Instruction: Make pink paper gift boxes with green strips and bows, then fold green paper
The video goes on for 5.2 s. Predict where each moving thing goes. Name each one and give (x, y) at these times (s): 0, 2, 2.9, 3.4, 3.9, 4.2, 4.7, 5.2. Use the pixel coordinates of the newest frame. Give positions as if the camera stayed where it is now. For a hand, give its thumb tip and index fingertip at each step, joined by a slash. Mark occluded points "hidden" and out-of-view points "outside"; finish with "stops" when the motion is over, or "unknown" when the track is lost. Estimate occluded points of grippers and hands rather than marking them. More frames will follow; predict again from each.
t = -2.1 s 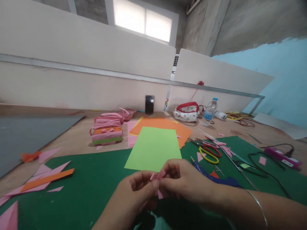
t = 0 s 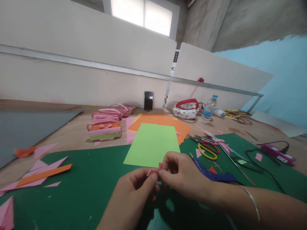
pink paper bow: (155, 172) hidden (156, 179) (147, 179) (148, 184) (147, 183) (152, 177) (150, 179)
blue hot glue gun: (208, 172) (208, 172) (230, 186) (209, 198) (185, 213) (187, 209) (191, 207) (194, 206)
right hand: (160, 175)/(164, 174) (241, 182)/(226, 178) (220, 198)/(209, 178) unknown

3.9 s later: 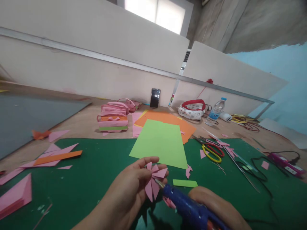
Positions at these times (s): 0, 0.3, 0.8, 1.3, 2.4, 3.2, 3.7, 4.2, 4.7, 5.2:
pink paper bow: (153, 178) (152, 177) (158, 172) (156, 173) (156, 176) (157, 176) (157, 177) (153, 167) (155, 172) (161, 175)
blue hot glue gun: (191, 209) (193, 206) (197, 204) (202, 204) (189, 202) (188, 201) (236, 172) (244, 179) stops
left hand: (157, 174)/(158, 159) (155, 172)/(156, 158) (158, 171)/(159, 159) (160, 171)/(160, 162) (161, 182)/(155, 156) (165, 185)/(159, 158) (155, 195)/(158, 157) (154, 185)/(151, 148) (156, 191)/(151, 149) (165, 181)/(155, 152)
right hand: (194, 225)/(187, 214) (194, 215)/(184, 207) (199, 217)/(186, 203) outside/(188, 203) (190, 221)/(188, 212) (185, 221)/(187, 210) (246, 179)/(232, 166) unknown

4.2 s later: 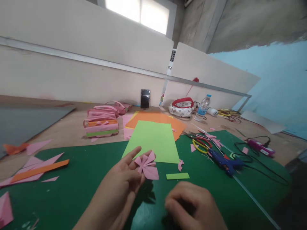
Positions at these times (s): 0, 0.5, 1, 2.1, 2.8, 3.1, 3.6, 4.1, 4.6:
pink paper bow: (145, 165) (147, 170) (153, 172) (155, 172) (157, 174) (156, 175) (155, 174) (155, 176) (159, 173)
left hand: (147, 181)/(142, 148) (149, 187)/(143, 149) (156, 176)/(147, 151) (156, 185)/(149, 152) (162, 178)/(151, 155) (161, 177)/(151, 155) (159, 170)/(148, 150) (154, 179)/(154, 156) (161, 176)/(158, 164)

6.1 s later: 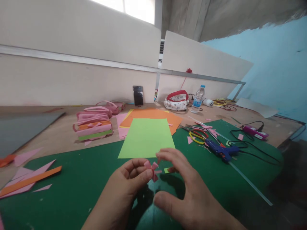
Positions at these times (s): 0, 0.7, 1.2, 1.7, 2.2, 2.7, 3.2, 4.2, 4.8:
pink paper bow: (153, 170) (156, 174) (159, 174) (159, 173) (153, 171) (151, 170) (152, 170) (154, 171) (150, 169)
left hand: (157, 169)/(150, 166) (159, 173)/(152, 165) (164, 175)/(160, 170) (161, 168)/(162, 172) (156, 165)/(157, 166) (157, 166)/(152, 162) unknown
right hand: (157, 193)/(157, 155) (159, 174)/(154, 175) (161, 177)/(156, 173) (160, 172)/(161, 169) (179, 166)/(176, 169) (183, 180)/(184, 188) (237, 151)/(221, 146) (173, 188)/(164, 193) (158, 170)/(158, 181)

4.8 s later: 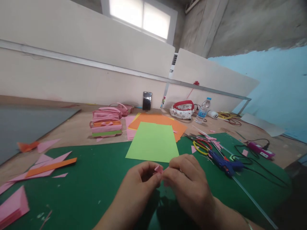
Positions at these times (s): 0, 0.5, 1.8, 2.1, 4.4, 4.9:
pink paper bow: (159, 170) (163, 179) (164, 178) (164, 179) (175, 175) (171, 176)
left hand: (167, 173)/(165, 176) (168, 172)/(167, 180) (172, 179)/(166, 184) (173, 178)/(166, 185) (184, 184)/(170, 225) (180, 184)/(174, 191)
right hand: (167, 171)/(165, 182) (165, 170)/(166, 177) (169, 170)/(170, 179) (169, 172)/(169, 179) (183, 189)/(183, 184) (181, 191)/(177, 185)

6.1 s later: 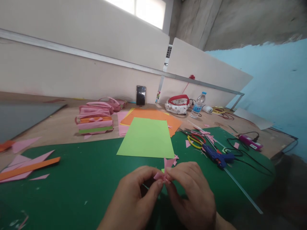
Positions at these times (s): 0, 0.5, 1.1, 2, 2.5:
pink paper bow: (165, 172) (165, 177) (166, 179) (165, 178) (162, 180)
left hand: (165, 176)/(167, 187) (170, 188)/(165, 193) (174, 183)/(162, 195) (171, 182)/(160, 191) (170, 186)/(162, 194)
right hand: (171, 178)/(166, 174) (173, 179)/(172, 166) (175, 179)/(175, 162) (172, 179)/(171, 174) (168, 174)/(163, 166)

